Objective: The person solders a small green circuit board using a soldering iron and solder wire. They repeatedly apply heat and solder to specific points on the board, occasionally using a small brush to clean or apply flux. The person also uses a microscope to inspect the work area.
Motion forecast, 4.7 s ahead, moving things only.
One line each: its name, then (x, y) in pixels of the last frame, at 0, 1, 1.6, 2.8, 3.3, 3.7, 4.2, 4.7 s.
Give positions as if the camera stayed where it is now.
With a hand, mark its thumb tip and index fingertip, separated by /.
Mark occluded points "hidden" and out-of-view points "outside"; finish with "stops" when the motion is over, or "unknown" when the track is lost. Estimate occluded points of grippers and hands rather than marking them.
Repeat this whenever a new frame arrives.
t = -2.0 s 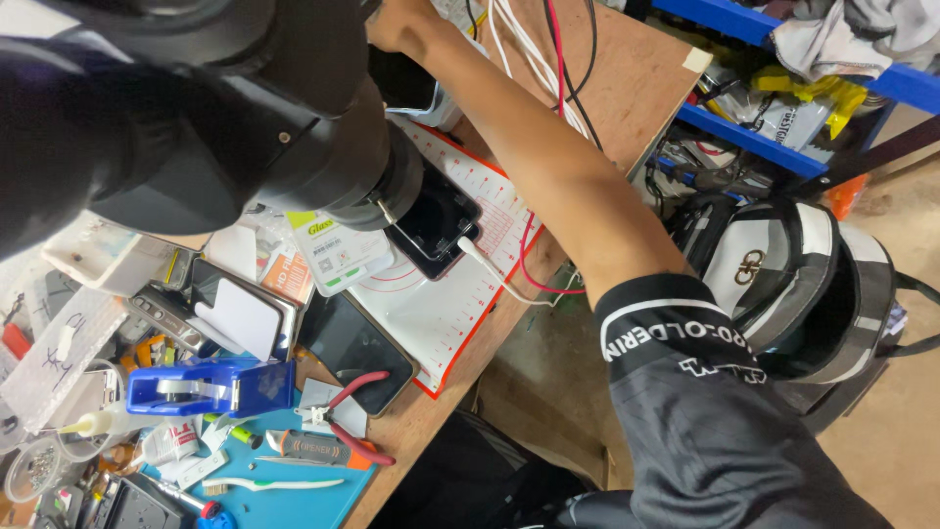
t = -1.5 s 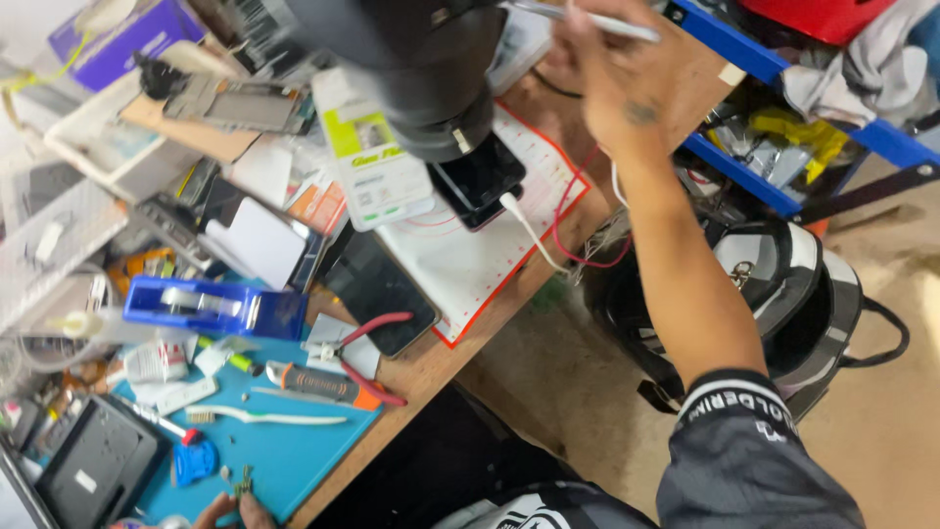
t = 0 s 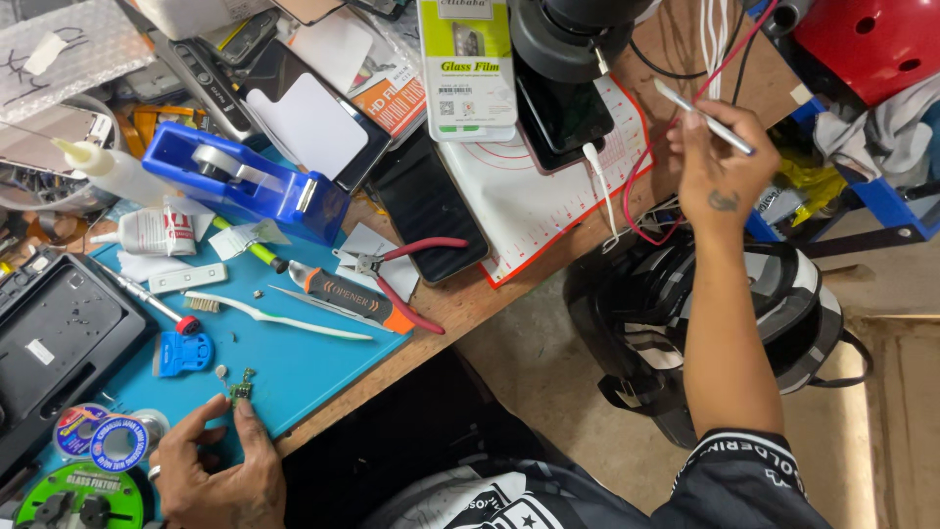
silver precision craft knife: (708, 121) (557, 292) (375, 387) (378, 377) (372, 382) (376, 384) (389, 361) (367, 343)
small green circuit board: (242, 386) (276, 380) (287, 370) (288, 369) (288, 370) (288, 371) (288, 372) (283, 383)
left hand: (244, 407)/(221, 411) (276, 393)/(248, 392) (291, 383)/(264, 383) (296, 382)/(265, 383) (293, 383)/(262, 382) (290, 383)/(260, 383) (293, 385)/(266, 384) (285, 397)/(258, 390)
right hand: (687, 119)/(693, 114) (552, 288)/(555, 279) (375, 376)/(366, 374) (380, 374)/(384, 356) (372, 380)/(378, 362) (376, 379)/(381, 363) (389, 361)/(390, 346) (390, 365)/(363, 342)

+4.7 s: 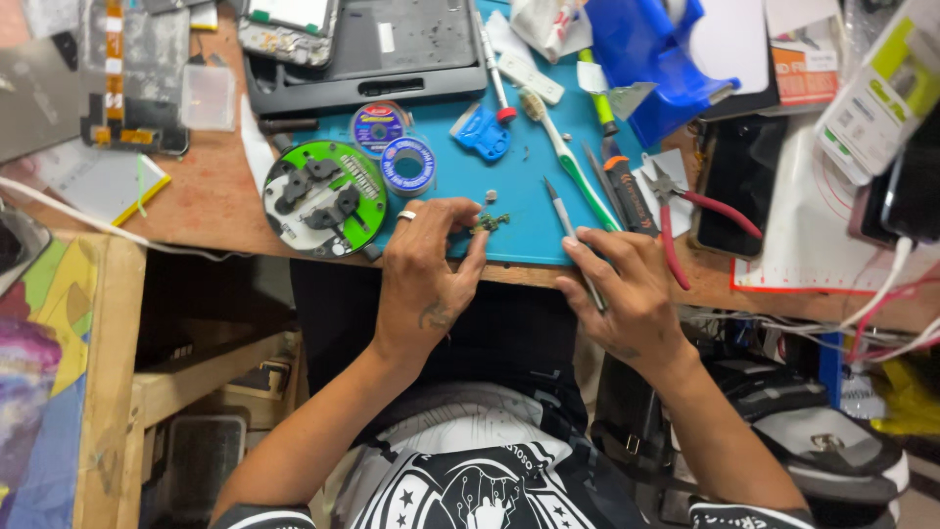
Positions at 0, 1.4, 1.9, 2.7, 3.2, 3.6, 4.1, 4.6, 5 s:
silver precision craft knife: (576, 247) (578, 236) (578, 236) (578, 236) (578, 236) (557, 227) (587, 223) stops
small green circuit board: (491, 223) hidden (394, 205) (494, 217) (494, 229) (490, 227) (498, 232) stops
gray soldering iron: hidden hidden hidden (661, 296) (661, 251) (610, 243) (657, 290) (641, 306) (638, 307)
right hand: (562, 278)/(569, 243) outside outside (662, 303)/(679, 291) (656, 254)/(672, 241) (622, 258)/(622, 225) (636, 282)/(655, 275) (615, 290)/(643, 288) (611, 293)/(639, 293)

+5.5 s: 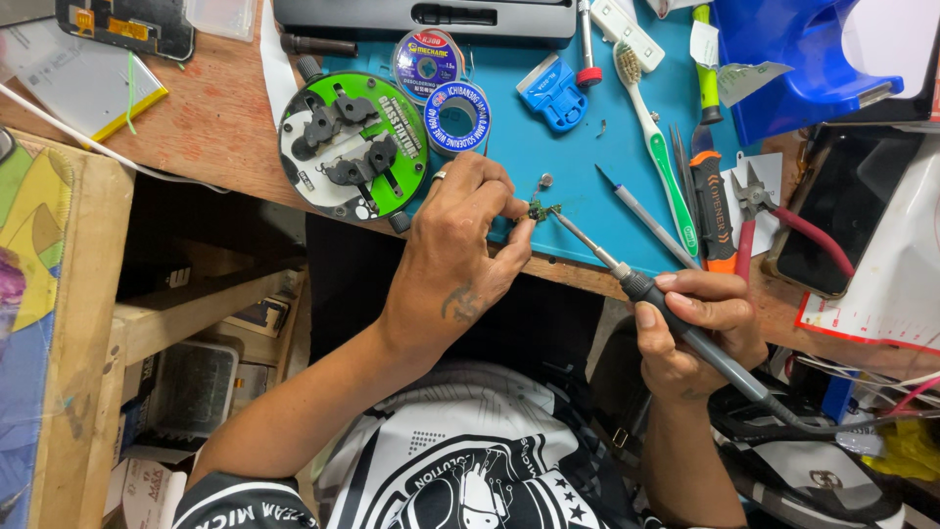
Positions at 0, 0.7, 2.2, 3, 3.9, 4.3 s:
gray soldering iron: (679, 319) (902, 395) (690, 309) stops
right hand: (650, 301)/(681, 304) (868, 416)/(885, 386) (657, 287)/(686, 288) (651, 288)/(680, 292) stops

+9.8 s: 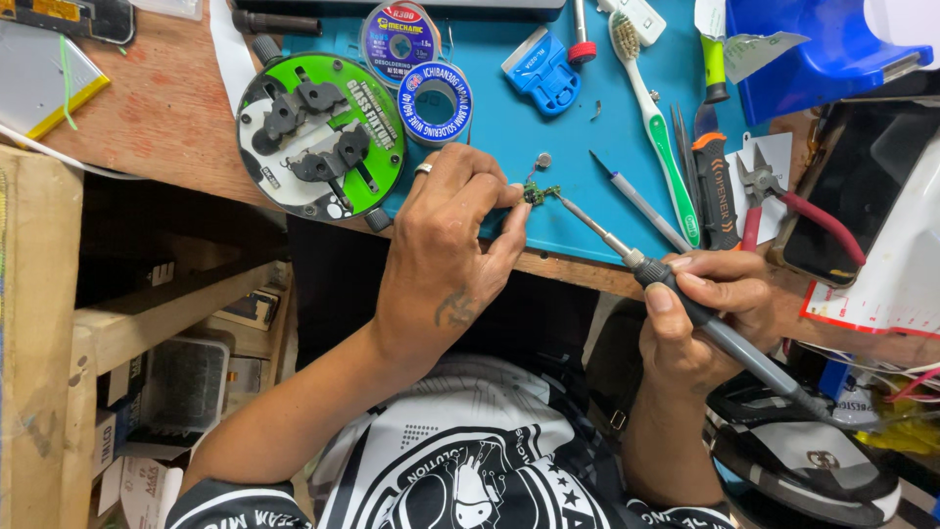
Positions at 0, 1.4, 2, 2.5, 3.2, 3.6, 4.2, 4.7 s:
small green circuit board: (539, 194) (539, 195) (541, 196) (542, 196) (543, 196) (542, 196) (547, 216) (565, 239)
gray soldering iron: (690, 307) (688, 306) (686, 307) (687, 307) (689, 306) (690, 308) (736, 302) (730, 320)
left hand: (520, 212)/(509, 202) (524, 210)/(510, 204) (523, 212)/(509, 203) (523, 211)/(510, 203) (523, 213)/(513, 203) (523, 214)/(512, 202) (524, 230)/(517, 211) (543, 249)/(544, 234)
right hand: (658, 285)/(689, 292) (658, 282)/(689, 289) (656, 284)/(685, 293) (657, 284)/(686, 291) (659, 284)/(691, 292) (661, 286)/(691, 295) (739, 306)/(763, 305) (737, 323)/(755, 324)

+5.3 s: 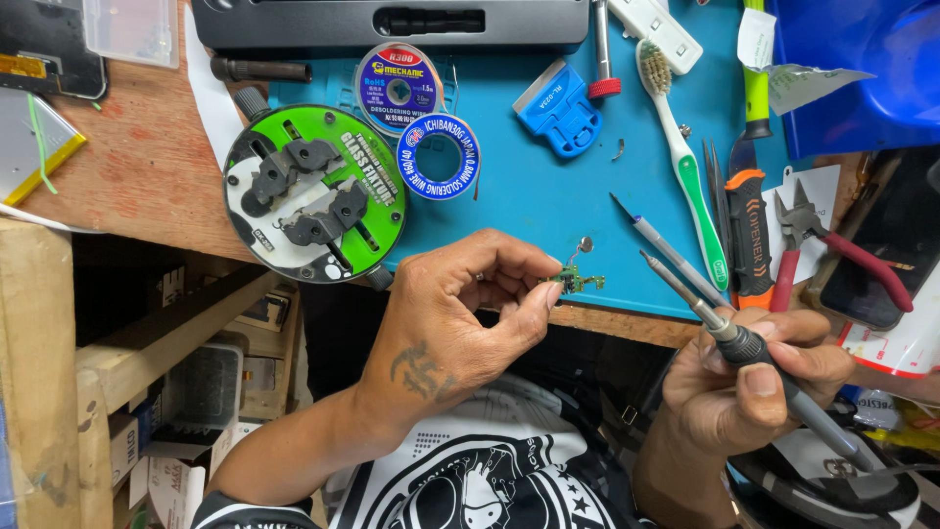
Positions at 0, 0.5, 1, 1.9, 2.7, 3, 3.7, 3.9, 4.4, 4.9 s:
small green circuit board: (577, 281) (577, 277) (576, 269) stops
gray soldering iron: (761, 366) (753, 372) (740, 373) (737, 371) (734, 373) (733, 373) (724, 373) stops
left hand: (552, 292)/(554, 272) (554, 289)/(556, 269) (556, 285)/(553, 268) (556, 282)/(552, 266) (557, 280)/(550, 267) (556, 280)/(550, 266) (553, 279)/(551, 262) stops
right hand: (762, 361)/(779, 355) (754, 370)/(775, 358) (739, 361)/(751, 356) (731, 354)/(743, 354) (726, 354)/(745, 354) (728, 353)/(743, 355) (717, 356)/(739, 356) (717, 358)/(738, 355) (710, 360)/(732, 360) (719, 360)/(740, 362)

